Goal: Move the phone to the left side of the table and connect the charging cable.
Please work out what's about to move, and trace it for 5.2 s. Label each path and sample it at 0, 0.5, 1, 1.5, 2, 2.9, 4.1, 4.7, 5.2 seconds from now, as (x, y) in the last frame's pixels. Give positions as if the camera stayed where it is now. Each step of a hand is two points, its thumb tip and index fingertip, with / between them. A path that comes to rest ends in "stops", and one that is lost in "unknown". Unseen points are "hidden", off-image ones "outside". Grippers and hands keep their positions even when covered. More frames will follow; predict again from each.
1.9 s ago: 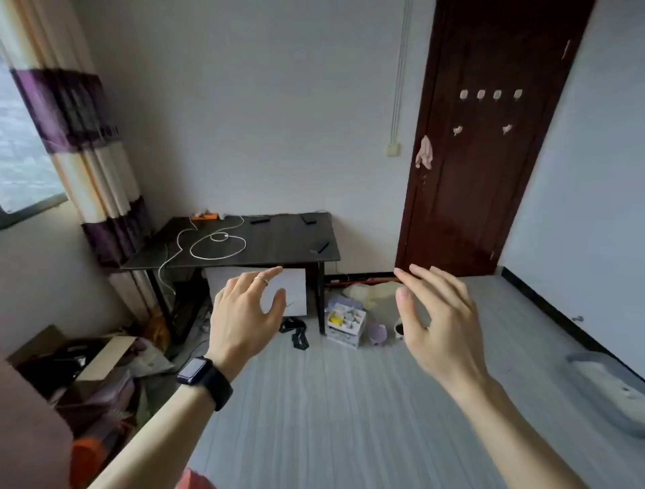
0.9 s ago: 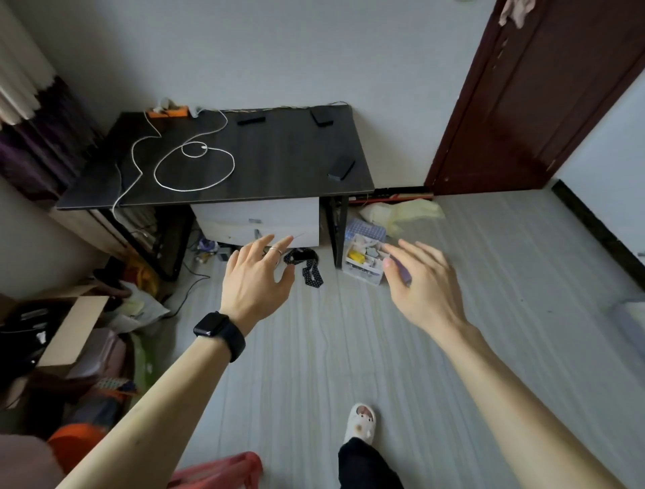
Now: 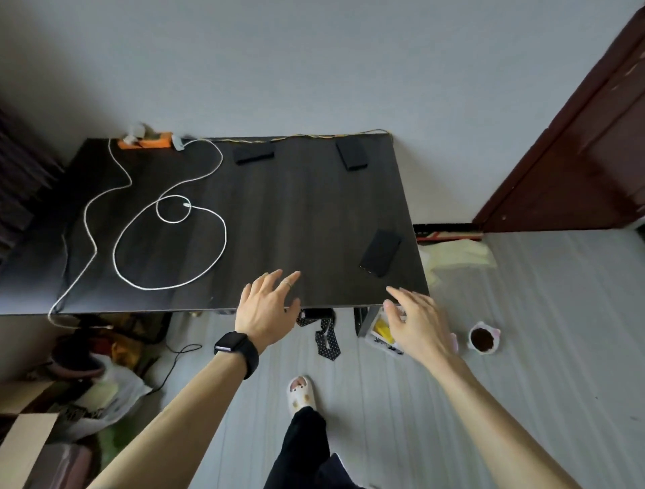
black smartphone: (380, 252) (380, 252) (382, 253) (361, 260) (246, 244) outside (36, 269) (34, 265) (31, 258)
white charging cable: (87, 224) (87, 224) (87, 224) (87, 224) (87, 224) (87, 224) (87, 224) (115, 219) (95, 202)
left hand: (297, 299)/(294, 270) (297, 270)/(300, 250) (295, 287)/(297, 260) (311, 258)/(307, 256) (234, 240)/(231, 237) outside (31, 280)/(17, 265) (32, 273)/(23, 258) (75, 187)/(74, 176)
right hand: (389, 305)/(389, 290) (363, 263)/(388, 264) (368, 268)/(393, 273) (361, 267)/(368, 267) (258, 245)/(256, 251) (74, 297)/(77, 295) (76, 295)/(82, 288) (92, 281)/(86, 267) (97, 167)/(104, 151)

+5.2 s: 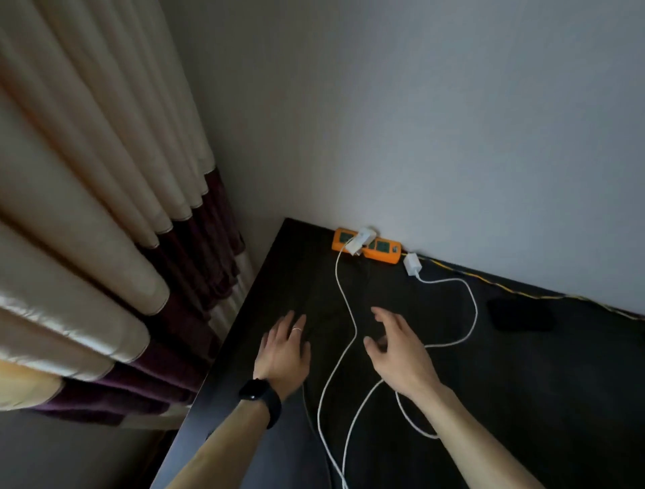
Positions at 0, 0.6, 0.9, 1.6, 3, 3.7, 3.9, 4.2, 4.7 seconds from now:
large white charger adapter: (366, 236) (370, 227) (387, 269) hidden (385, 276) stops
small white charger adapter: (353, 246) (353, 246) (353, 246) (353, 246) (356, 231) (347, 233) (344, 234) (346, 235) (349, 237)
black multi-head charging cable: (306, 408) (306, 408) (306, 408) (306, 408) (343, 338) (340, 347) (339, 348) (338, 350) (321, 423)
white charging cable: (333, 373) (364, 328) (366, 353) (376, 339) (363, 330) stops
left hand: (307, 338)/(301, 310) (319, 304)/(316, 280) (311, 307)/(311, 285) (314, 308)/(314, 285) (315, 304)/(312, 280) (313, 305)/(310, 282) (314, 305)/(311, 282) (314, 304)/(312, 281) (313, 317)/(316, 309)
right hand: (364, 335)/(372, 303) (365, 249)/(350, 223) (406, 272)/(400, 261) (364, 286)/(352, 273) (356, 236)/(357, 221) (354, 237)/(354, 226) (357, 239)/(353, 229) (359, 243)/(354, 229) (330, 354)/(341, 332)

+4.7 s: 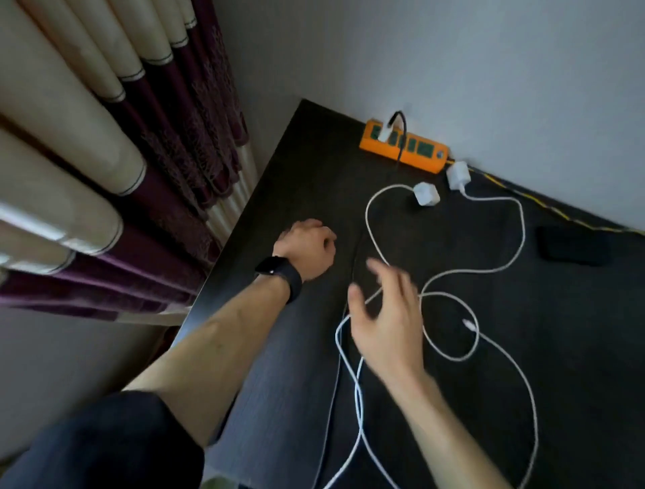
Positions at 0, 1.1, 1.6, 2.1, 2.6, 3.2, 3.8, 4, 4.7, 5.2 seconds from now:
black multi-head charging cable: (338, 368) outside outside outside outside outside outside outside outside outside
white charging cable: (345, 321) (347, 313) (318, 313) stops
left hand: (330, 239)/(334, 230) (311, 419)/(313, 419) outside outside outside outside outside outside outside outside
right hand: (356, 288)/(371, 262) outside (332, 473)/outside outside outside outside outside outside outside outside

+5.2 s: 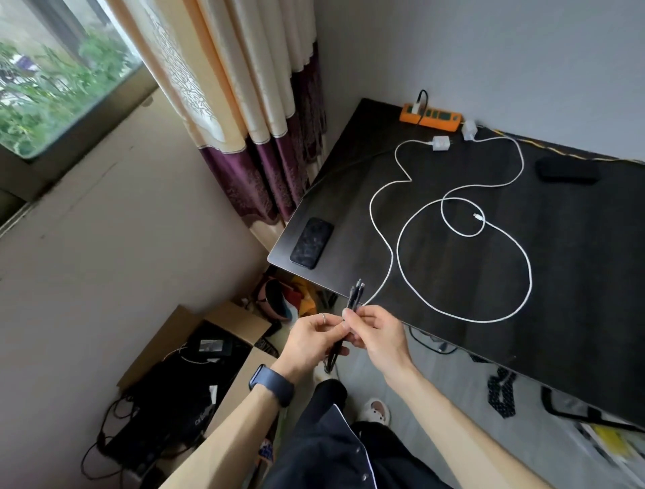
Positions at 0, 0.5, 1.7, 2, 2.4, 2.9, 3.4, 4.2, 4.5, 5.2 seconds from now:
black smartphone: (311, 242) (311, 242) (314, 230) (316, 225) (331, 224) (337, 221) (338, 214) (341, 217) (341, 206) (305, 243)
black multi-head charging cable: (348, 313) (335, 336) (343, 311) (336, 309) (350, 294) (356, 296) (360, 292) (348, 315) (342, 319) (276, 300)
left hand: (351, 322)/(351, 329) (297, 322)/(286, 331) (317, 225)/(322, 235) (324, 229)/(323, 232) (324, 236)/(314, 212) (331, 225)/(319, 205) (333, 216)/(336, 217) (333, 222)/(317, 206) (335, 215)/(311, 182) (290, 247)/(312, 211)
right hand: (347, 311)/(350, 316) (325, 289)/(328, 295) (343, 250)/(332, 258) (316, 242)/(317, 252) (347, 229)/(344, 250) (352, 227)/(347, 246) (358, 231)/(346, 233) (351, 238)/(339, 246) (351, 243)/(338, 253) (329, 277)/(330, 281)

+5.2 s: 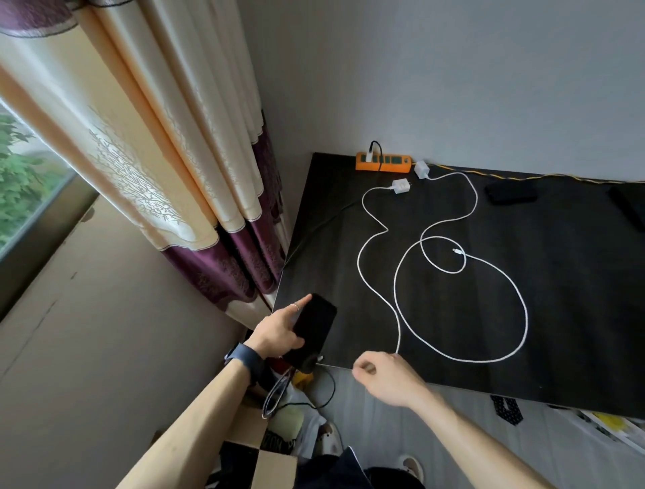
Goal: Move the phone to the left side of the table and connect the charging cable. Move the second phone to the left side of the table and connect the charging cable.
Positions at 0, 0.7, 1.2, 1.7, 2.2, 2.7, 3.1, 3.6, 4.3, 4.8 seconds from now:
black smartphone: (311, 330) (320, 305) (316, 309) (308, 306) stops
black smartphone: (511, 193) (511, 193) (511, 193) (511, 193) (511, 193) (511, 193) (511, 193) (511, 193) (536, 211) (482, 248)
black multi-head charging cable: (280, 391) (315, 229) stops
left hand: (299, 342)/(312, 293) (312, 316)/(306, 285) (325, 333)/(308, 310) (317, 336)/(302, 312) (323, 332)/(315, 316) (419, 282)/(418, 267) (501, 236)/(495, 224) (512, 209)/(511, 187) (551, 207)/(534, 219) (505, 246)/(481, 256)
right hand: (354, 368)/(353, 368) (358, 372)/(364, 334) (359, 373)/(364, 334) (360, 375)/(363, 336) (361, 360)/(363, 338) (485, 301)/(480, 288) (554, 258)/(555, 249) (539, 257)/(547, 243) (536, 260)/(545, 246) (515, 239)/(499, 252)

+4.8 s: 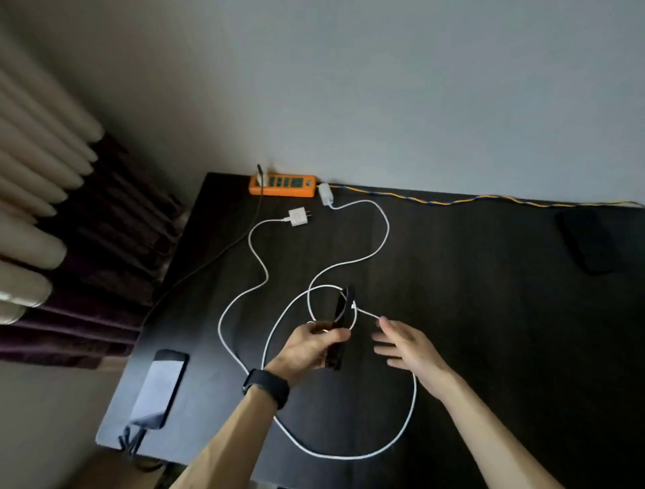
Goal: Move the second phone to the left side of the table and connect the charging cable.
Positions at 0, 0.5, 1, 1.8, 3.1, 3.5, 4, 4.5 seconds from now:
black smartphone: (341, 327) (257, 429) (192, 441) (199, 419) (209, 397) stops
large white charger adapter: (297, 216) (297, 216) (297, 216) (297, 216) (297, 216) (288, 219) (276, 179) (273, 174)
white charging cable: (222, 321) (222, 321) (222, 321) (222, 321) (222, 321) (245, 326) (275, 307) (271, 302)
left hand: (353, 337)/(344, 334) (229, 456)/(242, 398) (153, 448)/(148, 397) (161, 452)/(146, 403) (221, 303)/(218, 278) stops
right hand: (379, 318)/(374, 324) (262, 430)/(263, 419) (200, 425)/(200, 418) (198, 388)/(198, 374) (279, 245)/(283, 224) (289, 230)/(283, 209) (266, 189)/(270, 171) (269, 182)/(268, 166)

